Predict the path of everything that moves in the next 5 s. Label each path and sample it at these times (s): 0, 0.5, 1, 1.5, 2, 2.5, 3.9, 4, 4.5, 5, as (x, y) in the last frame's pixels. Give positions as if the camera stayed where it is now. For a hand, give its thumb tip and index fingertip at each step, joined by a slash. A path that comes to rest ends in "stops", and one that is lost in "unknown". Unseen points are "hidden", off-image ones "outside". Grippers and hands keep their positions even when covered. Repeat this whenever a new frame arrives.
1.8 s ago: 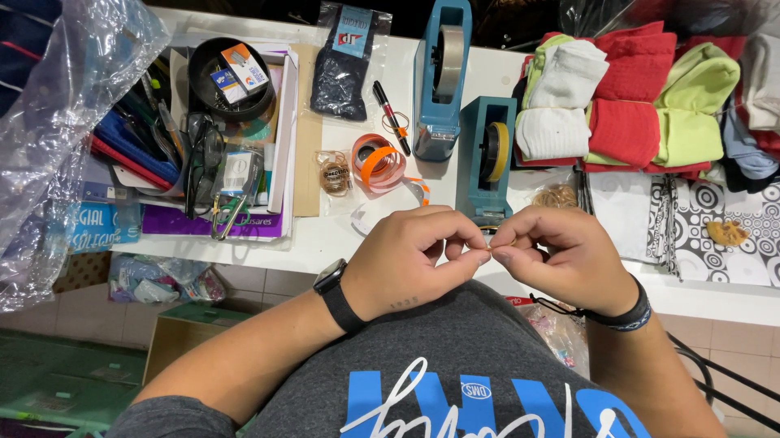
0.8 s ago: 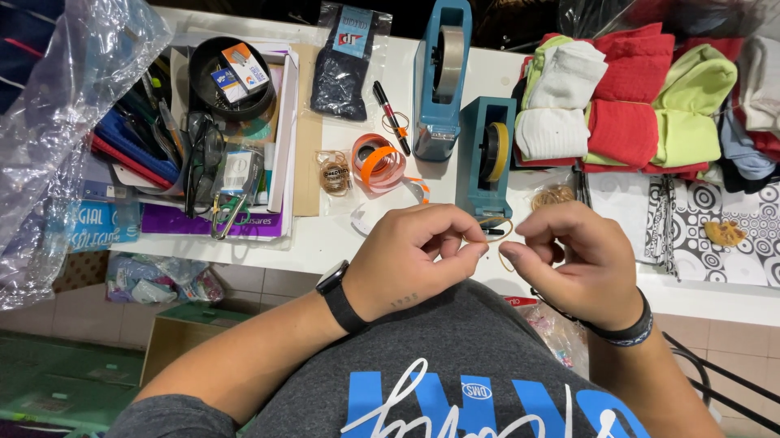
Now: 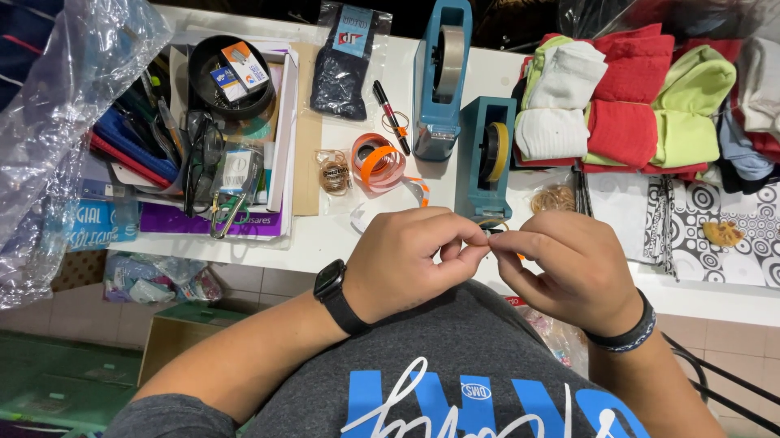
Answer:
rubber band loops with orange tag: (503, 240) (511, 248) (518, 251) (501, 252) (486, 256) (480, 256) (482, 251) (481, 252) (488, 251) (489, 254)
left hand: (478, 246)/(481, 246) (468, 243)/(468, 259) (496, 291)/(498, 266) (485, 256)/(487, 255) (480, 258)/(466, 266) (477, 245)/(484, 240) (483, 243)/(485, 236) (483, 243)/(485, 234) (482, 242)/(488, 231) (483, 244)/(491, 231)
right hand: (500, 246)/(495, 240) (510, 251)/(509, 260) (511, 258)/(508, 264) (504, 265)/(491, 267) (507, 248)/(495, 239) (501, 237)/(488, 229) (498, 225)/(500, 240) (498, 222)/(500, 240) (503, 221)/(505, 239) (498, 230)/(506, 244)

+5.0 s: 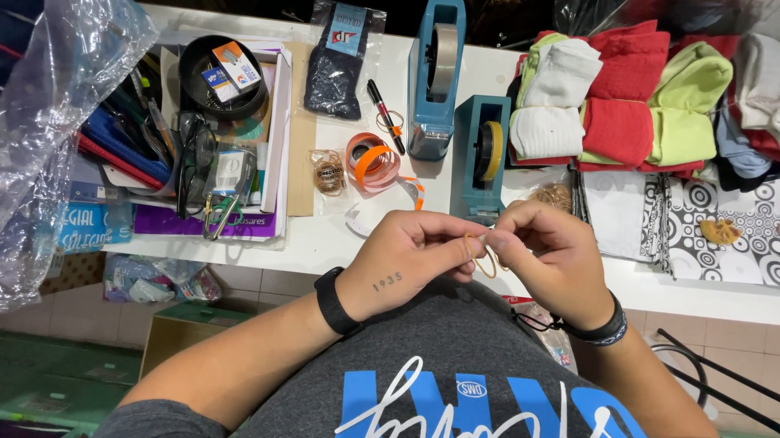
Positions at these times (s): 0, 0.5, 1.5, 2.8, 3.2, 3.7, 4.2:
rubber band loops with orange tag: (481, 255) (479, 254) (469, 262) (473, 252) (472, 253) (490, 258) (518, 246)
left hand: (475, 246)/(484, 232) (476, 254)/(480, 232) (476, 256)/(482, 248) (470, 251)/(473, 248) (473, 249)/(474, 246) (476, 248)/(479, 247) (455, 227)/(461, 226)
right hand: (490, 232)/(499, 246) (487, 231)/(497, 247) (488, 238)/(494, 258) (494, 232)/(501, 251) (492, 235)/(499, 251) (487, 237)/(492, 251) (536, 230)/(542, 241)

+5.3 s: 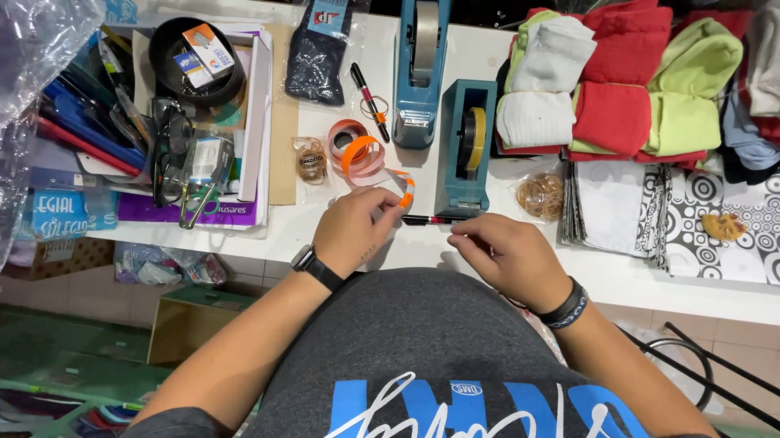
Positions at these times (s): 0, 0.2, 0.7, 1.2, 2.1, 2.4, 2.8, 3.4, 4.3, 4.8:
small orange price label: hidden hidden (393, 209) (389, 201) (477, 189) (505, 186) (481, 181) (473, 182) stops
left hand: (398, 209)/(399, 204) (389, 215)/(397, 206) (390, 216)/(397, 202) (392, 192)/(390, 211) (353, 172)/(342, 175) (385, 180)/(377, 166) (438, 189)/(451, 183) (450, 184)/(463, 179) stops
right hand: (457, 233)/(450, 227) (424, 225)/(418, 214) (401, 212)/(396, 201) (398, 212)/(391, 207) (480, 196)/(488, 197) (506, 195)/(522, 175) (492, 186)/(499, 170) stops

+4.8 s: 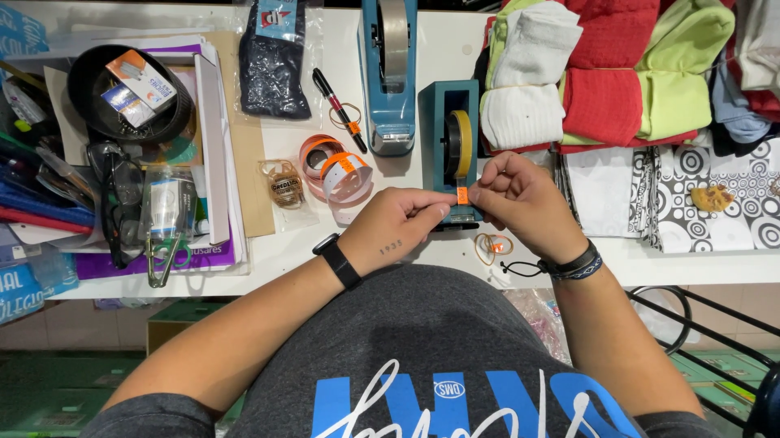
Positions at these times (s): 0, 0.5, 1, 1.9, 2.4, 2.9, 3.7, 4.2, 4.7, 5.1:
small orange price label: (462, 195) (462, 195) (465, 198) (467, 237) (463, 239) (460, 237) (481, 246) (495, 274) (527, 269) (549, 265)
left hand: (441, 208)/(455, 198) (440, 209)/(453, 198) (445, 210)/(462, 197) (445, 253)/(458, 249) (449, 247)/(472, 217) (446, 244)/(468, 222) (444, 262)/(467, 229) (484, 282)/(487, 276) (519, 274)/(519, 273) (531, 277)/(534, 271)
right hand: (475, 195)/(485, 183) (475, 196)/(486, 184) (474, 201)/(488, 185) (472, 238)/(494, 232) (470, 242)/(493, 236) (468, 231)/(491, 230) (484, 236)/(510, 237) (517, 261)/(528, 262) (544, 269)/(542, 260) (547, 261)/(547, 260)

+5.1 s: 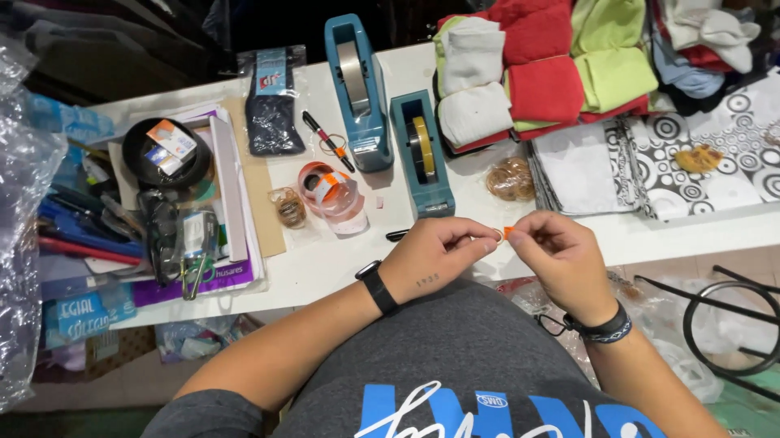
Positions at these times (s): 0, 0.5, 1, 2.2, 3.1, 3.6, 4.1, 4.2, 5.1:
small orange price label: (508, 232) (539, 170) (505, 161) (462, 198) (447, 211) (428, 202) (430, 203) (430, 204) (442, 203)
small clear bag of rubber bands: (289, 208) (289, 208) (292, 209) hidden hidden (293, 217) (294, 226) (294, 231) (309, 232)
rubber band with orange tag: hidden hidden hidden (295, 199) (338, 145) stops
left hand: (487, 242)/(494, 239) (361, 243)/(352, 259) (285, 219)/(280, 190) (276, 196)/(282, 197) (296, 217)/(294, 201) (280, 237)/(286, 220) (282, 229)/(287, 220) (285, 232)/(290, 229) (311, 243)/(307, 238)
right hand: (511, 231)/(511, 231) (542, 193)/(547, 175) (513, 188)/(511, 164) (471, 222)/(468, 200) (453, 235)/(450, 210) (436, 224)/(432, 200) (439, 222)/(434, 201) (440, 223)/(435, 202) (451, 222)/(444, 201)

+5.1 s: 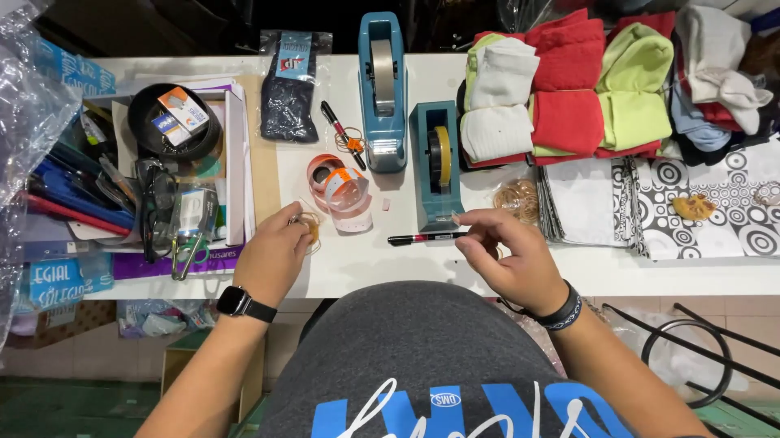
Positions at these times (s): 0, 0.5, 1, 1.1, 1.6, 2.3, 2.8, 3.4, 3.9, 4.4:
small orange price label: (456, 219) (450, 224) (434, 262) (429, 260) (427, 265) (434, 271) (440, 245) (446, 218) (439, 215) (437, 225)
small clear bag of rubber bands: (308, 226) (297, 225) (287, 225) stops
plain tan rubber band: hidden (299, 214) (355, 232) (386, 244) (412, 262) (422, 252) (422, 239) (433, 214) (431, 197) (435, 205)
left hand: (309, 238)/(306, 233) (288, 216)/(285, 216) (348, 230)/(342, 233) (377, 238)/(374, 241) (407, 247)/(407, 251) (415, 250)/(410, 257) (408, 235)/(403, 242) (438, 237)/(434, 205) (434, 220)/(432, 211) (432, 231)/(430, 223)
right hand: (462, 239)/(458, 217) (459, 240)/(453, 224) (430, 250)/(435, 260) (425, 248)/(431, 261) (427, 261)/(438, 270) (427, 273)/(435, 277) (433, 246)/(429, 238) (452, 217)/(448, 214) (447, 220)/(442, 211) (443, 223)/(438, 215)

